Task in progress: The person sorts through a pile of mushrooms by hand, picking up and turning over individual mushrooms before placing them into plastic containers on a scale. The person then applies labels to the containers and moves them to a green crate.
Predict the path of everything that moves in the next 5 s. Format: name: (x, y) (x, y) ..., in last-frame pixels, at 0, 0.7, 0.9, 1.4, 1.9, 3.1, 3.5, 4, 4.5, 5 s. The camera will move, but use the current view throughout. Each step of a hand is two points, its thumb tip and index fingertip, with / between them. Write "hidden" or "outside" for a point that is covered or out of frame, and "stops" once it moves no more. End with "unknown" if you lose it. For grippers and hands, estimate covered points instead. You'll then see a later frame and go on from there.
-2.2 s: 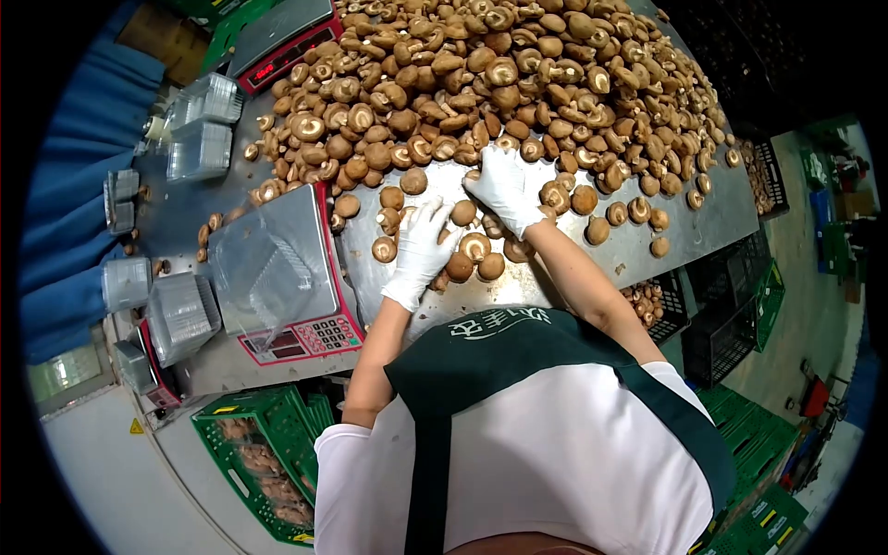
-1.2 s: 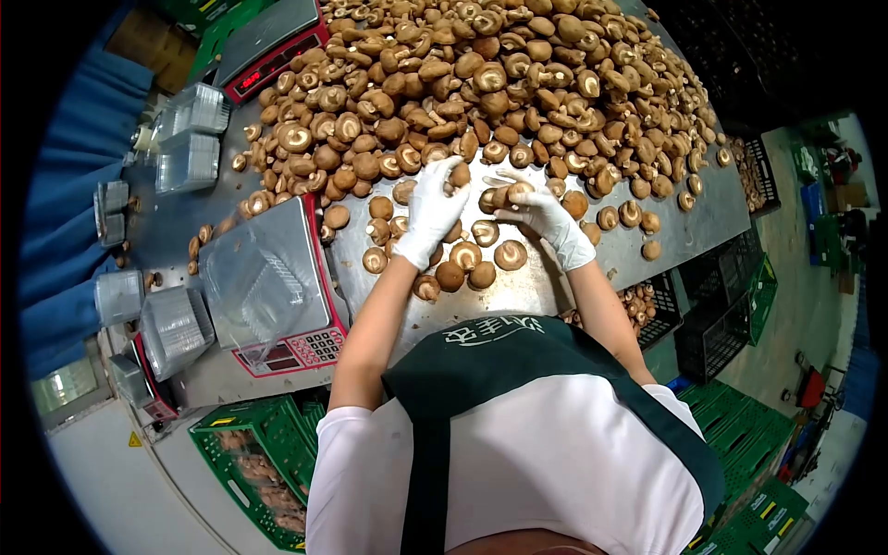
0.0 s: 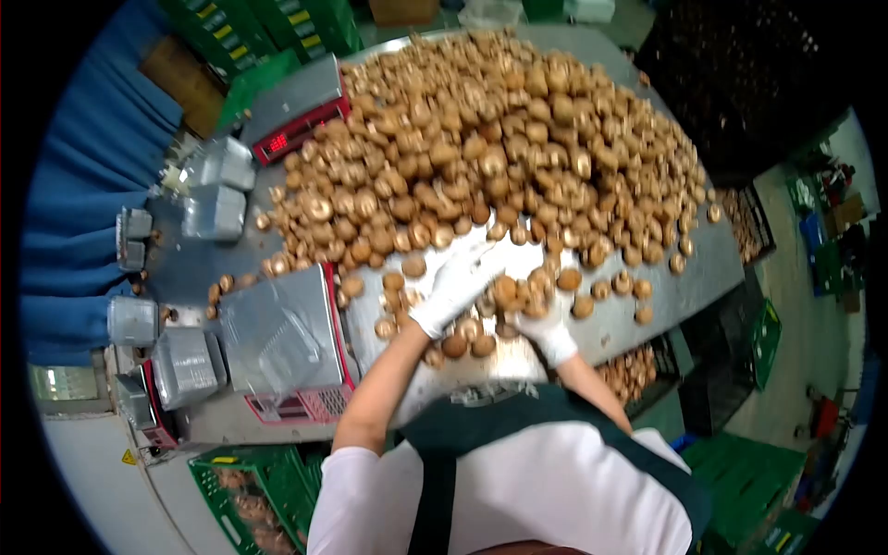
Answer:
brown mushroom with pale underside: (601, 289) (601, 289) (601, 289) (601, 289) (601, 289) (601, 289) (601, 289) (601, 289) (602, 284) (641, 346)
large mushroom with white ring: (509, 326) (509, 326) (509, 326) (509, 326) (509, 326) (509, 326) (509, 326) (509, 326) (518, 327) (535, 347)
left hand: (501, 272)/(494, 245) (513, 304)/(514, 275) (510, 334)/(508, 298) (402, 309)/(394, 294) (399, 304)/(384, 283) (402, 286)/(383, 271) (487, 340)/(485, 305) (425, 308)/(412, 283) (518, 325)/(519, 286) (496, 352)/(511, 328)
right hand: (501, 317)/(511, 287) (544, 300)/(511, 295) (530, 319)/(501, 316) (639, 355)/(631, 329) (626, 321)/(633, 322) (582, 341)/(584, 322) (536, 329)/(512, 329) (608, 363)/(608, 352) (596, 290)/(606, 278) (629, 351)/(637, 336)

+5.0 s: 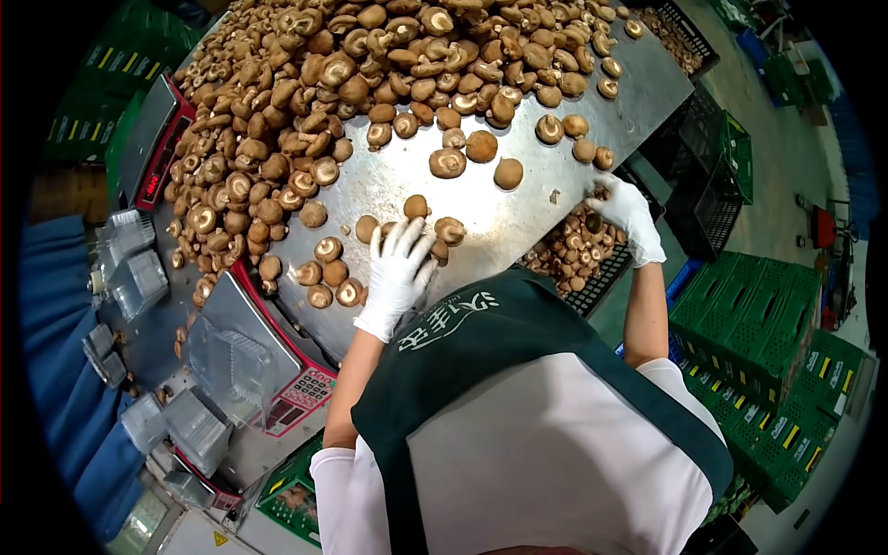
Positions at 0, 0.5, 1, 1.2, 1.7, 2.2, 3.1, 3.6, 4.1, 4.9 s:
round brown mushroom: (508, 173) (418, 179) (419, 223) stops
large brown mushroom: (481, 146) (428, 163) (395, 219) stops
left hand: (431, 263)/(431, 231) (427, 252)/(401, 217) (369, 236)/(337, 214) (402, 216)/(367, 183) (392, 248)/(370, 223) (372, 242)/(351, 221) (353, 247)/(336, 227) (360, 241)/(344, 219) (373, 237)/(359, 213) (336, 230)/(318, 213)
right hand: (586, 201)/(590, 181) (428, 186)/(434, 153) (429, 156)/(429, 125) (437, 137)/(439, 115) (379, 176)/(382, 155) (416, 130)/(411, 104) (371, 196)/(373, 158) (358, 195)/(347, 167) (366, 204)/(355, 170) (544, 181)/(546, 168)

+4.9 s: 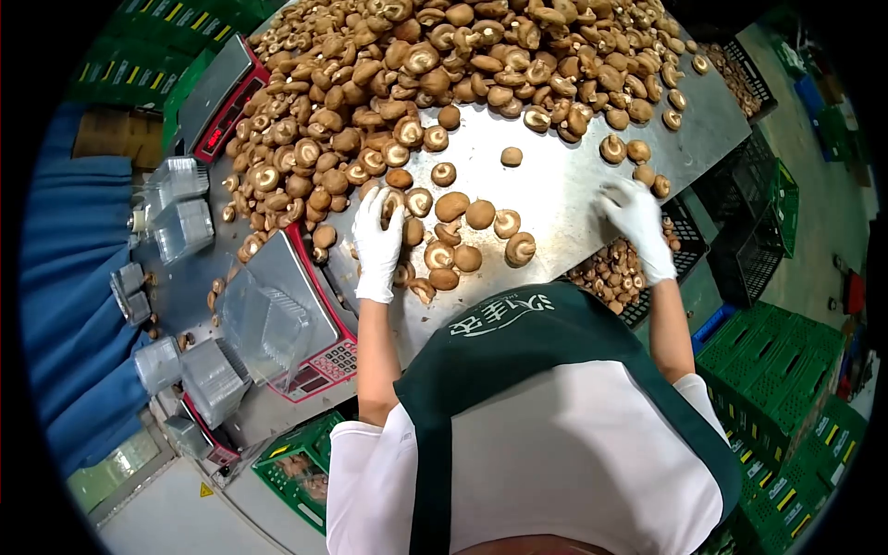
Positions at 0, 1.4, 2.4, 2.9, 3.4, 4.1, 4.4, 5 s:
small brown mushroom: (644, 175) (644, 175) (644, 175) (644, 175) (644, 175) (644, 175) (599, 179) (500, 194)
brown mushroom with pale underside: (612, 148) (612, 148) (612, 148) (612, 148) (612, 148) (612, 148) (612, 148) (511, 165)
left hand: (401, 210)/(386, 191) (377, 234)/(364, 220) (391, 226)/(380, 210) (392, 222)/(380, 206) (518, 263)/(524, 223) (481, 240)/(484, 202) (481, 237)/(470, 195) (486, 226)/(476, 190)
right hand: (605, 198)/(608, 186) (610, 221)/(609, 197) (648, 204)/(660, 186) (682, 210)/(686, 214) (565, 194)/(564, 180) (518, 164)/(528, 129) (563, 159)/(571, 134) (507, 195)/(516, 159)

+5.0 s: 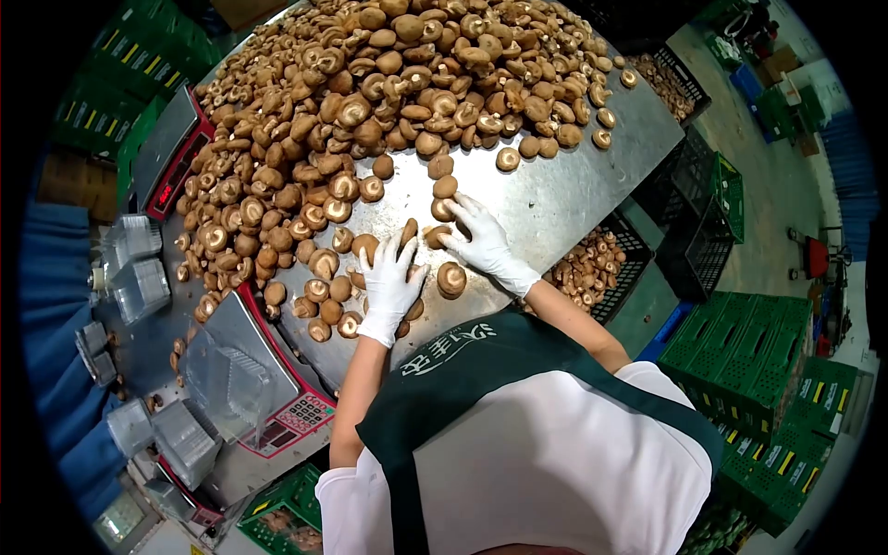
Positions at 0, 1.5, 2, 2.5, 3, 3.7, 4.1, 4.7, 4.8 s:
brown mushroom with pale underside: (444, 208) (406, 236) (406, 236) (406, 236) (406, 236) (406, 236) (406, 236) hidden hidden
left hand: (427, 270)/(413, 237) (335, 266)/(317, 249) (381, 259)/(356, 229) (362, 289)/(348, 274) (403, 260)/(384, 224) (353, 225)/(327, 194) (355, 288)/(341, 272) (337, 193)/(321, 155) (345, 198)/(340, 161)
right hand: (443, 238)/(448, 201) (550, 183)/(551, 175) (456, 209)/(449, 185) (525, 206)/(527, 188) (444, 244)/(453, 211) (376, 198)/(373, 174) (401, 241)/(394, 218) (363, 193)/(374, 181) (383, 184)/(389, 176)

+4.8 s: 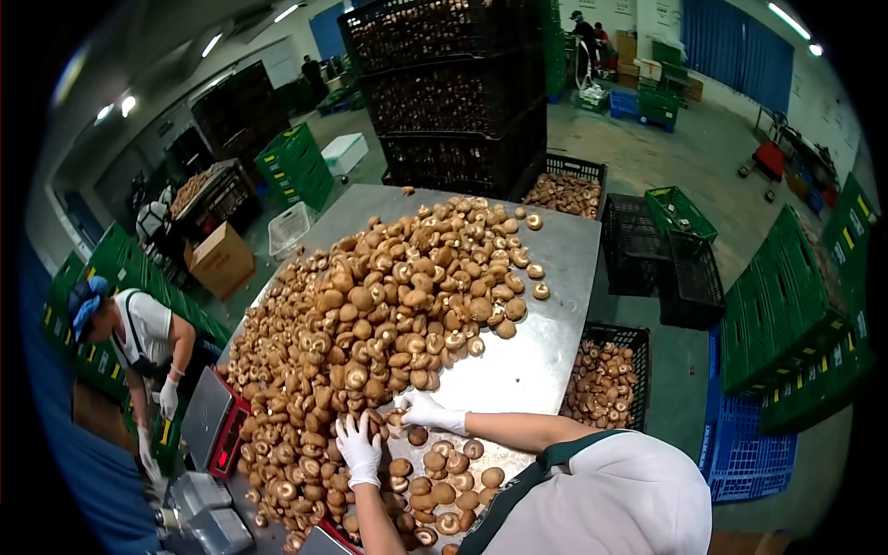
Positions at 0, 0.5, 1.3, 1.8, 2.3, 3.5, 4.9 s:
left hand: (378, 439)/(361, 414) (383, 453)/(368, 433) (383, 442)/(350, 421) (411, 449)/(387, 428) (416, 426)/(381, 403) (451, 430)/(428, 409) (423, 475)/(405, 462)
right hand: (401, 420)/(402, 412) (557, 359)/(549, 353) (377, 390)/(363, 361) (411, 414)/(397, 403) (421, 393)/(417, 354) (450, 414)/(441, 389) (427, 394)/(414, 373)

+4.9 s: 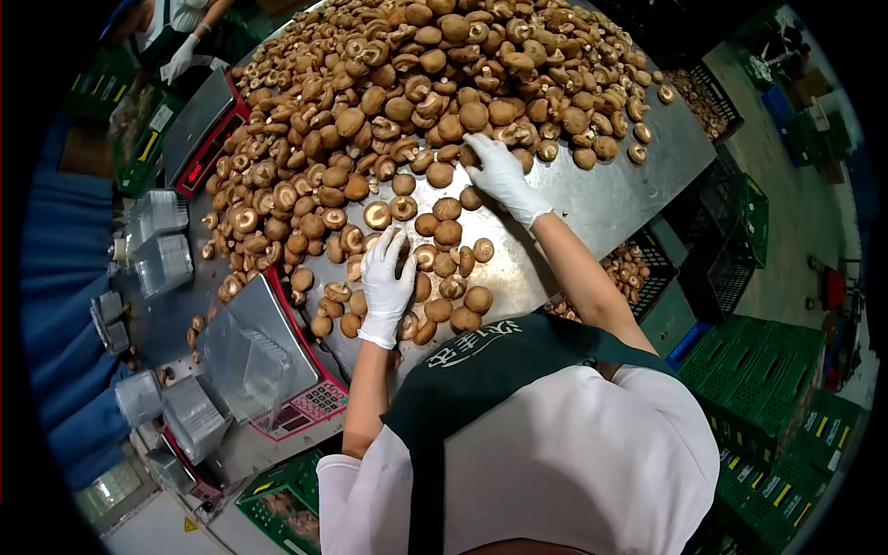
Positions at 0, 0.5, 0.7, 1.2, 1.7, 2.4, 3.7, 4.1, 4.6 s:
left hand: (413, 259)/(402, 233) (424, 257)/(414, 228) (453, 249)/(454, 220) (397, 269)/(388, 241) (403, 266)/(388, 239) (404, 266)/(387, 237) (407, 266)/(388, 241) (407, 264)/(386, 239) (384, 257)/(364, 238)
right hand: (468, 168)/(467, 138) (486, 197)/(484, 180) (472, 211)/(470, 185) (513, 176)/(491, 181) (516, 163)/(492, 168) (436, 189)/(429, 164) (398, 192)/(401, 191) (439, 189)/(435, 168) (550, 203)/(537, 193)

